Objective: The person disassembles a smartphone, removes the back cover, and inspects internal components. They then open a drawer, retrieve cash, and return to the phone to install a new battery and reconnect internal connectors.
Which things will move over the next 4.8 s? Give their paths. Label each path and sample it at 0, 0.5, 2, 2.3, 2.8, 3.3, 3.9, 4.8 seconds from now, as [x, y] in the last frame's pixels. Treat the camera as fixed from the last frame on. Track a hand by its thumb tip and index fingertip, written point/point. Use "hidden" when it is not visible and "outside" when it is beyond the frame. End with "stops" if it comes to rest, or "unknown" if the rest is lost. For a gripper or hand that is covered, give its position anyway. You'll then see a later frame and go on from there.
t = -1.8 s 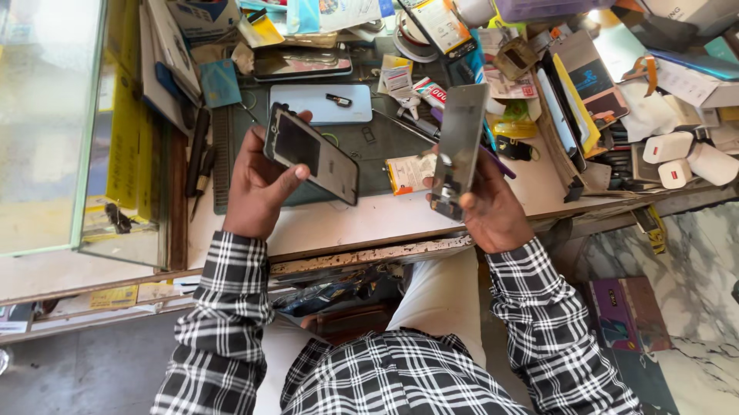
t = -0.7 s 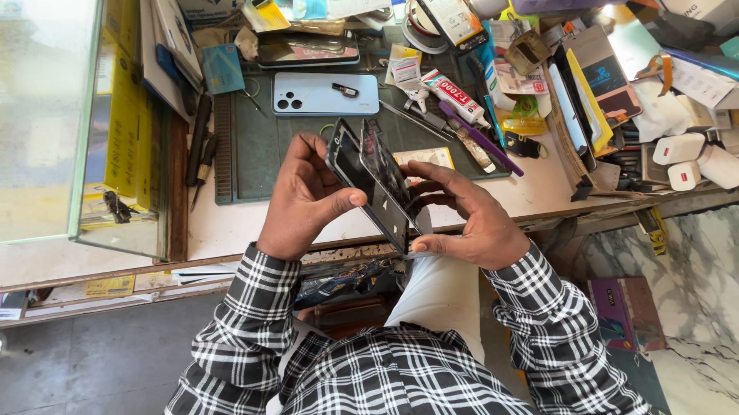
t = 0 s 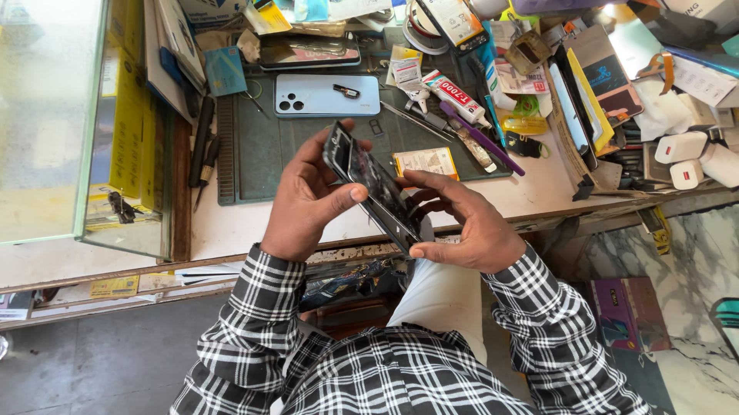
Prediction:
phone display panel: [382, 186] [387, 185] [378, 185] [381, 189] [377, 184] [364, 188] [375, 196] [372, 197]
left hand: [366, 193]/[348, 125] [381, 190]/[365, 131] [371, 195]/[358, 135] [368, 190]/[358, 137] [369, 187]/[356, 137] [335, 166]/[339, 139] [354, 172]/[346, 149] [354, 181]/[347, 150]
right hand: [414, 255]/[409, 173] [419, 255]/[415, 168] [413, 255]/[408, 200] [421, 246]/[412, 198] [412, 248]/[408, 204] [420, 261]/[397, 209] [426, 248]/[404, 209] [414, 266]/[402, 219]

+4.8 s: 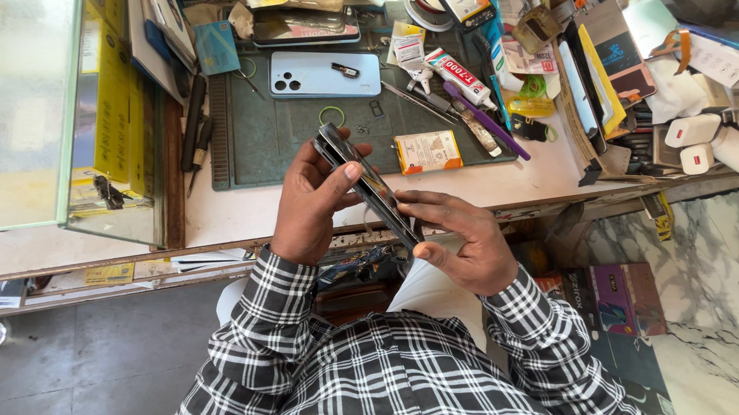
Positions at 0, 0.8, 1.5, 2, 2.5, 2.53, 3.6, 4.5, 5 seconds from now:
phone chassis with exposed circuit board: [366, 191] [387, 182] [323, 187] [292, 161] [294, 157] [294, 156] [293, 145] stops
left hand: [354, 166]/[346, 133] [325, 150]/[332, 141] [260, 173]/[270, 175] [241, 164]/[240, 157] [277, 179]/[237, 145] [277, 177]/[239, 146] [277, 175]/[236, 175] [275, 171]/[234, 166] [269, 176]/[231, 141]
right hand: [417, 254]/[404, 205] [421, 216]/[416, 188] [400, 200]/[399, 173] [431, 195]/[429, 177] [425, 196]/[426, 178] [425, 197]/[426, 179] [426, 194]/[427, 179] [428, 191]/[429, 177] [426, 197]/[426, 183]

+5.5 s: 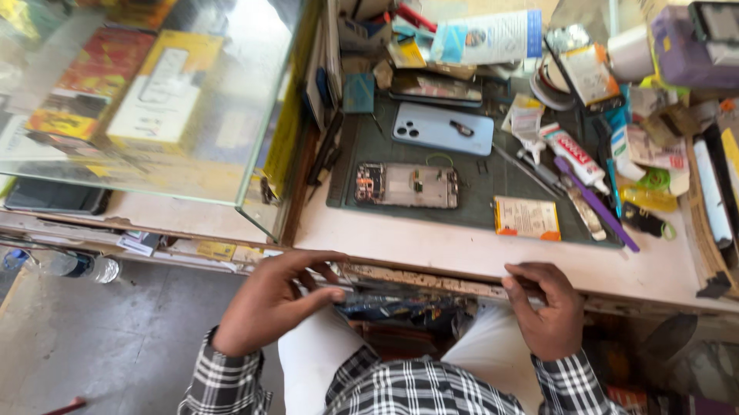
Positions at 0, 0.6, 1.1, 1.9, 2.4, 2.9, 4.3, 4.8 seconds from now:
wooden drawer: [445, 285] [451, 287] [453, 285] [451, 302] [451, 326] [447, 330] stops
orange and yellow banknotes: hidden hidden [43, 117] [356, 286] [397, 339] [492, 323] [482, 346] [483, 326]
left hand: [339, 291]/[340, 253] [313, 414]/[324, 380] [35, 170]/[86, 164] [338, 300]/[349, 281] [377, 329]/[389, 311] [404, 332]/[396, 306] [214, 211]/[197, 190] unknown
right hand: [506, 279]/[509, 265] [468, 303]/[471, 290] [469, 307]/[470, 294] [461, 336]/[487, 319] [468, 356]/[476, 332] [511, 334]/[506, 311] [503, 344]/[483, 333] [468, 317]/[469, 308]

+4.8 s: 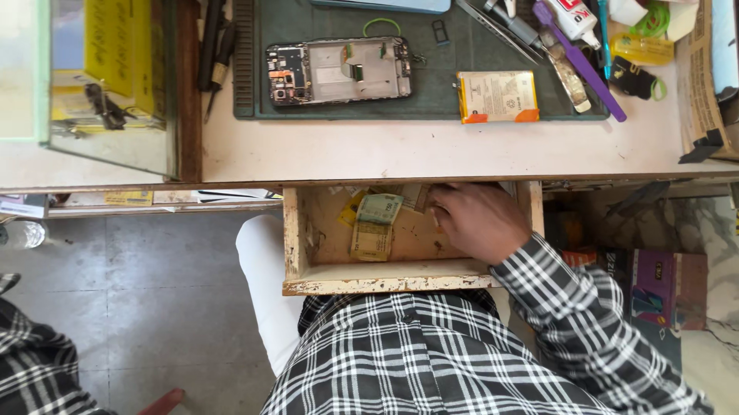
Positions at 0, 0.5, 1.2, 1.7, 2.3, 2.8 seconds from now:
orange and yellow banknotes: [450, 225] [449, 204] stops
green and yellow folded banknotes: [374, 227] [369, 240] [390, 222] [408, 245] [414, 226] [491, 248]
right hand: [435, 218]/[435, 208] [375, 237]/[373, 222] [421, 224]/[426, 209] [430, 216]/[429, 216] [458, 216]/[446, 218] [496, 240]/[492, 230]

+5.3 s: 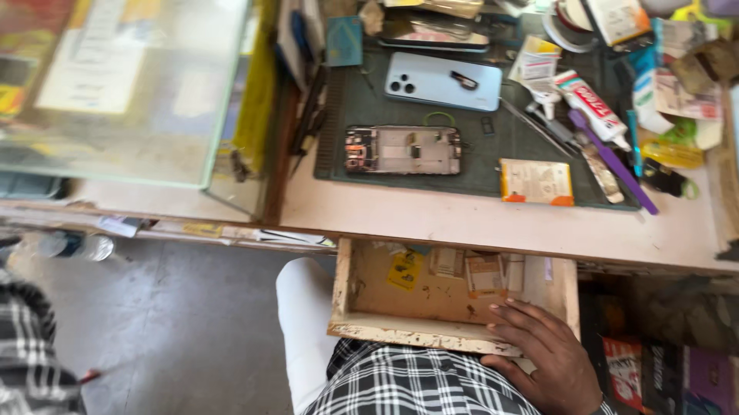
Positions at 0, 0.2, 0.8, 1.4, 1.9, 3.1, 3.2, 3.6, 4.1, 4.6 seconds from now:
phone chassis with exposed circuit board: [403, 150] [403, 150] [403, 150] [403, 150] [404, 149] [411, 150] [411, 151] [411, 150] [412, 150] [444, 267]
wooden drawer: [455, 296] [453, 299] [442, 252] stops
right hand: [485, 356]/[492, 324] [493, 355]/[506, 315] [475, 245]/[508, 182] [428, 159]/[419, 114] [432, 155]/[415, 114] [443, 182]/[427, 111] [444, 182]/[428, 106] [445, 184]/[429, 96] [455, 161]/[458, 100] [496, 253]/[495, 191]

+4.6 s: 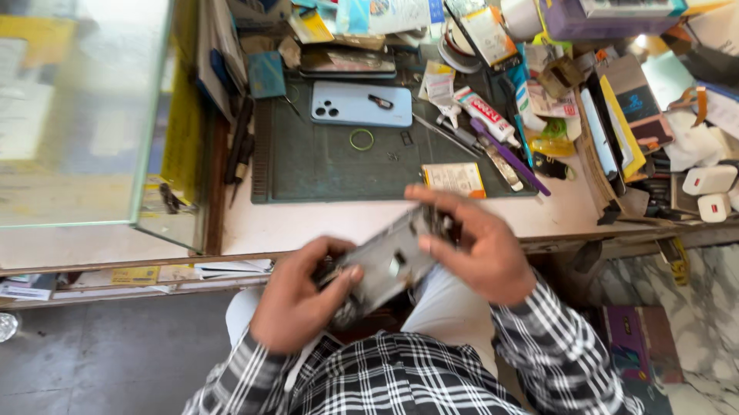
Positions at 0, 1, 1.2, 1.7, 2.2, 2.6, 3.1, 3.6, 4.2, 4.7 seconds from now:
phone chassis with exposed circuit board: [383, 265] [400, 314] [405, 316] [400, 318] [378, 309] [376, 319] [377, 331] [378, 335] stops
left hand: [356, 271]/[353, 250] [406, 299]/[405, 223] [411, 299]/[411, 224] [405, 304]/[396, 221] [370, 292]/[351, 239] [358, 308]/[347, 284] [347, 308]/[359, 306] [346, 310]/[361, 316] [352, 320]/[359, 319] [350, 325]/[360, 317]
right hand: [427, 246]/[417, 193] [454, 329]/[407, 299] [460, 329]/[409, 296] [455, 335]/[405, 298] [439, 357]/[412, 310] [429, 322]/[418, 290] [427, 320]/[420, 282] [427, 320]/[418, 286] stops

